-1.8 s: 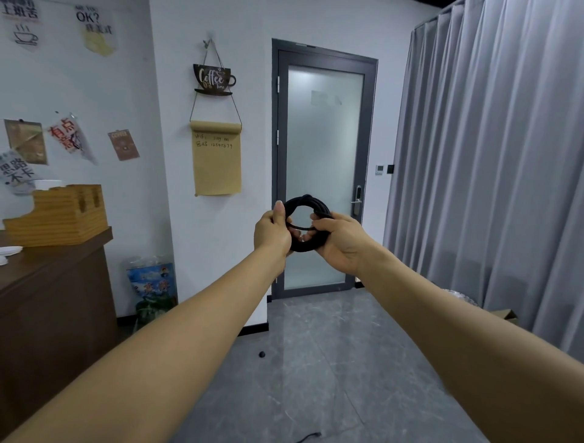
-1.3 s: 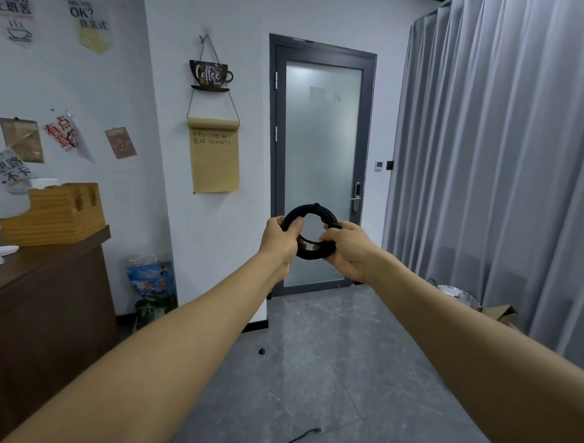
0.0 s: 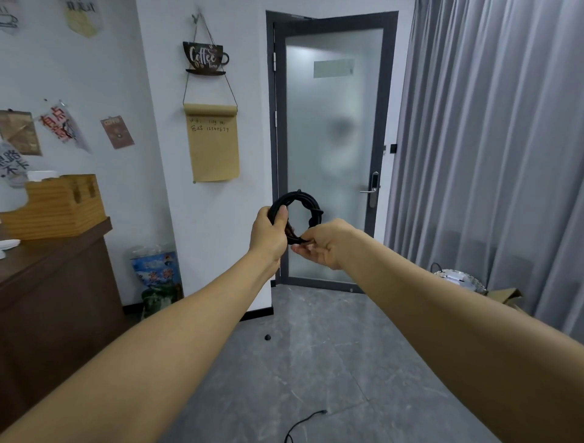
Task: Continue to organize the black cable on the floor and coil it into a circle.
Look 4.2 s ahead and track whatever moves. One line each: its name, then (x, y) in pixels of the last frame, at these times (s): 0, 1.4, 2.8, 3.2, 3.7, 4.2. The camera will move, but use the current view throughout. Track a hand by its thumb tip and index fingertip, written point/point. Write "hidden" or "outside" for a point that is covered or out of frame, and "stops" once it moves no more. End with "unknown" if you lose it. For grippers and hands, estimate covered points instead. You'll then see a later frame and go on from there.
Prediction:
black cable: (296, 216) (253, 234) (251, 215) (264, 218) (276, 225) (278, 221)
left hand: (280, 207)/(285, 214) (246, 220)/(251, 231) (236, 213)/(243, 220) (258, 222)/(263, 224) (265, 229)/(270, 237) (265, 216)/(274, 225)
right hand: (302, 242)/(300, 240) (264, 243)/(264, 241) (274, 236)/(284, 221) (277, 242)/(287, 233) (282, 238)/(288, 239) (286, 231)/(288, 235)

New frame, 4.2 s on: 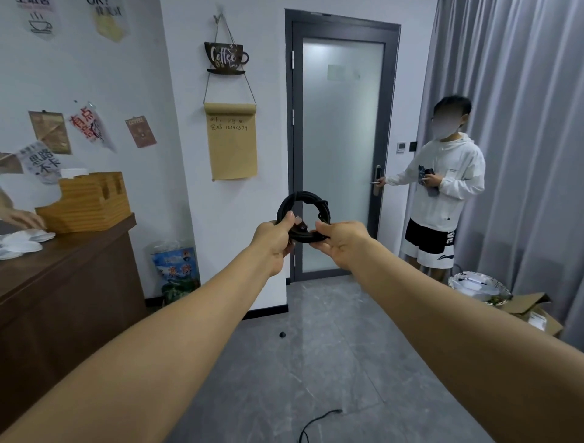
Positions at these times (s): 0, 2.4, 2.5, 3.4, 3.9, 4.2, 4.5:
black cable: (304, 217) (300, 223) (293, 226) (262, 342) outside outside outside
left hand: (291, 213)/(301, 221) (289, 216)/(282, 222) (277, 219)/(273, 225) (255, 351)/(254, 352) outside outside outside

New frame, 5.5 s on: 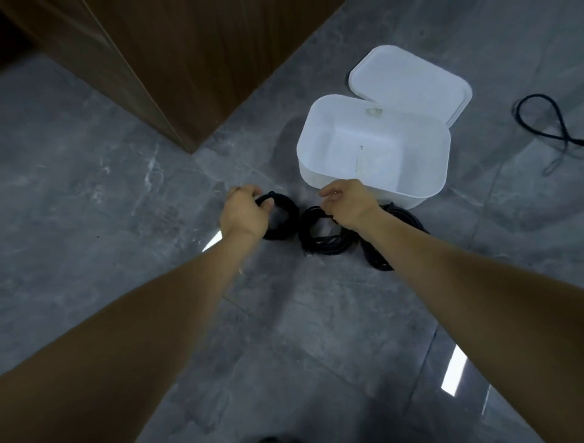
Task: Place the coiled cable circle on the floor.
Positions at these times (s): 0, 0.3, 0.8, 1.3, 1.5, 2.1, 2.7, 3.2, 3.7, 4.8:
black cable: (552, 128) (552, 128) (552, 128) outside outside outside outside hidden hidden hidden
left hand: (267, 194)/(258, 189) (366, 158)/(360, 152) outside outside outside (575, 255)/outside outside unknown
right hand: (324, 201)/(319, 195) (424, 177)/(416, 167) outside outside outside outside outside unknown

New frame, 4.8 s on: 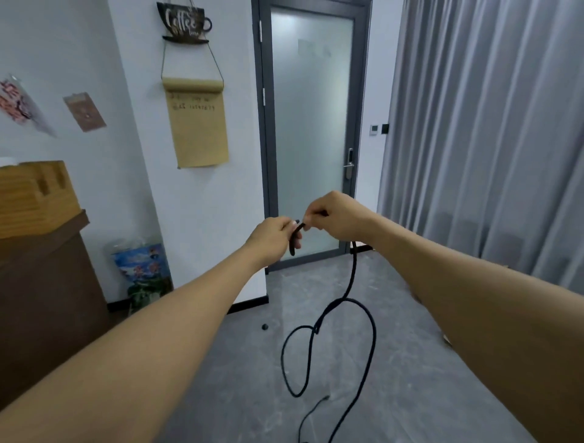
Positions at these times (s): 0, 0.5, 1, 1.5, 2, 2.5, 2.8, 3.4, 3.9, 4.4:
black cable: (339, 306) (349, 288) (369, 277) (355, 262) (341, 252) (326, 247) (320, 243) (324, 241) (297, 199) (282, 211)
left hand: (290, 221)/(299, 239) (299, 198)/(305, 211) (307, 186)/(317, 193) (287, 177)/(302, 187) (286, 167)/(292, 180) (276, 171)/(277, 178) (281, 170)/(290, 182) (267, 172)/(267, 173) (207, 181)/(211, 178) (244, 155)/(256, 169)
right hand: (306, 213)/(303, 225) (315, 193)/(311, 216) (317, 185)/(322, 213) (326, 189)/(316, 210) (317, 167)/(313, 194) (302, 164)/(319, 189) (317, 161)/(325, 184) (304, 173)/(296, 197) (321, 204)/(319, 209) (289, 206)/(281, 208)

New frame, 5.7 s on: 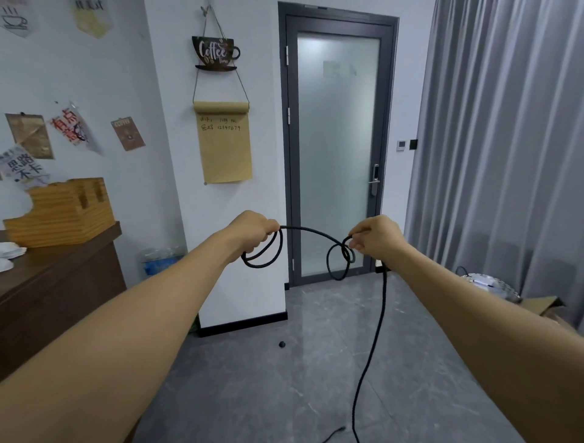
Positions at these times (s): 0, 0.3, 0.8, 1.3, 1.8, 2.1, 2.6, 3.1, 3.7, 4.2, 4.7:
black cable: (319, 235) (318, 259) (330, 253) (308, 221) (299, 248) (319, 247) (310, 244) (304, 240) (299, 246) (309, 231) (306, 225)
left hand: (272, 229)/(263, 230) (322, 237)/(308, 241) (293, 202)/(287, 212) (253, 199)/(250, 206) (281, 197)/(283, 211) (304, 209)/(303, 227) (306, 232)/(287, 245) (294, 227)/(284, 232) (298, 205)/(284, 215) (294, 207)/(283, 218) (282, 216)/(271, 227)
right hand: (361, 239)/(353, 239) (336, 232)/(328, 235) (335, 237)/(328, 249) (355, 244)/(354, 250) (308, 243)/(317, 250) (298, 232)/(299, 240) (338, 245)/(326, 247) (364, 226)/(341, 227) (301, 252)/(305, 253) (329, 236)/(339, 247) (343, 213)/(341, 216)

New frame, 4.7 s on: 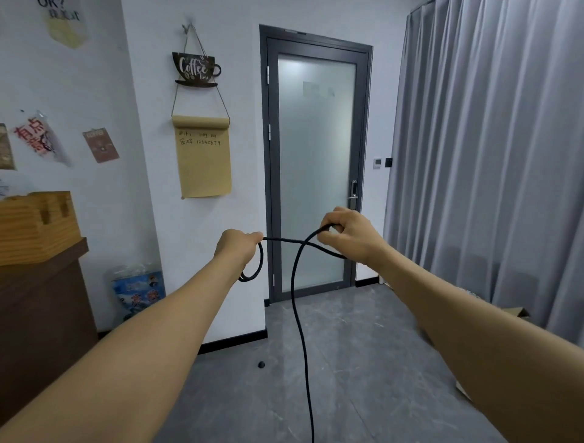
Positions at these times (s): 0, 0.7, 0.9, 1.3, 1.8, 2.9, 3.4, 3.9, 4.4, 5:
black cable: (283, 245) (291, 223) (289, 219) (280, 216) (271, 219) (260, 228) (294, 242) (298, 247) (300, 254) (295, 254)
left hand: (258, 235)/(247, 247) (274, 204)/(263, 217) (282, 195)/(273, 207) (266, 194)/(259, 207) (255, 198)/(250, 212) (247, 202)/(249, 221) (275, 210)/(281, 233) (274, 199)/(277, 230) (297, 212)/(282, 241) (286, 211)/(278, 241)
right hand: (319, 233)/(317, 237) (366, 280)/(360, 253) (378, 277)/(358, 267) (342, 250)/(349, 270) (354, 218)/(345, 236) (279, 253)/(277, 256) (294, 207)/(290, 219) (293, 239)/(300, 239) (300, 232)/(306, 249) (301, 214)/(306, 245)

